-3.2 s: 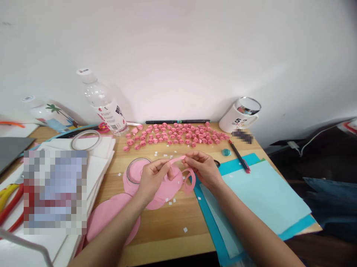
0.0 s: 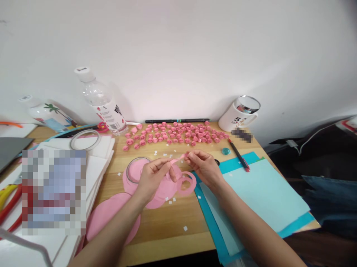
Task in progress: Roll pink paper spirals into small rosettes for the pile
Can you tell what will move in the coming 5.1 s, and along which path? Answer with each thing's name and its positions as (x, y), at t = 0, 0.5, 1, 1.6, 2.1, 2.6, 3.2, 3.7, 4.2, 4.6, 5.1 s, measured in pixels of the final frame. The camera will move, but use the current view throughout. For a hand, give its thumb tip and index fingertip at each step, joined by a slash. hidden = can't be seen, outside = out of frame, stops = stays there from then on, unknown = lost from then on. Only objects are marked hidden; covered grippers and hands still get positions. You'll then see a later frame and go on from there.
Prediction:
pink paper spiral strip: (180, 169) (181, 169) (177, 165) (176, 164) (176, 164) (176, 164) (176, 164) (177, 167) (177, 164) stops
left hand: (173, 164)/(177, 162) (174, 164)/(178, 164) (173, 163)/(175, 169) (173, 163)/(175, 168) (173, 163)/(178, 164) (172, 163)/(177, 161) (171, 162)/(175, 161) (176, 166)/(180, 162) (173, 164)/(177, 159) stops

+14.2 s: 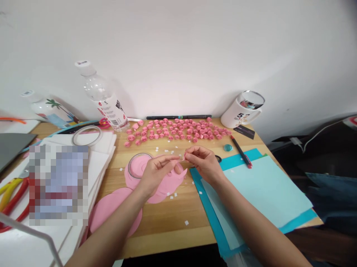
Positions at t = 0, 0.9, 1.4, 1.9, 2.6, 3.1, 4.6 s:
right hand: (186, 156)/(188, 154) (186, 157)/(187, 154) (185, 158)/(185, 154) (184, 158)/(182, 154) (182, 165)/(184, 160) (181, 163)/(184, 160) (180, 167)/(184, 161)

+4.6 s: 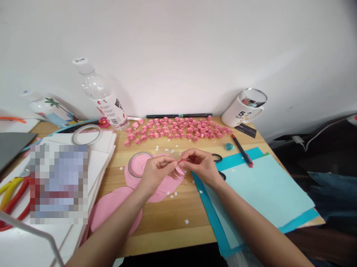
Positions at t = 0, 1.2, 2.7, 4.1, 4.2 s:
pink paper spiral strip: (180, 166) (173, 160) (177, 162) stops
left hand: (180, 163)/(180, 165) (172, 157)/(170, 159) (178, 161)/(176, 160) (176, 167)/(179, 162) (176, 167)/(179, 161)
right hand: (181, 167)/(184, 161) (175, 172)/(170, 169) (180, 162)/(182, 156) (182, 165)/(179, 167) (181, 165)/(180, 167)

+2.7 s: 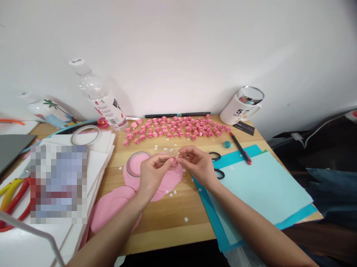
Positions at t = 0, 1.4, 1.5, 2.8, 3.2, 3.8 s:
right hand: (178, 161)/(180, 154) (180, 163)/(177, 166) stops

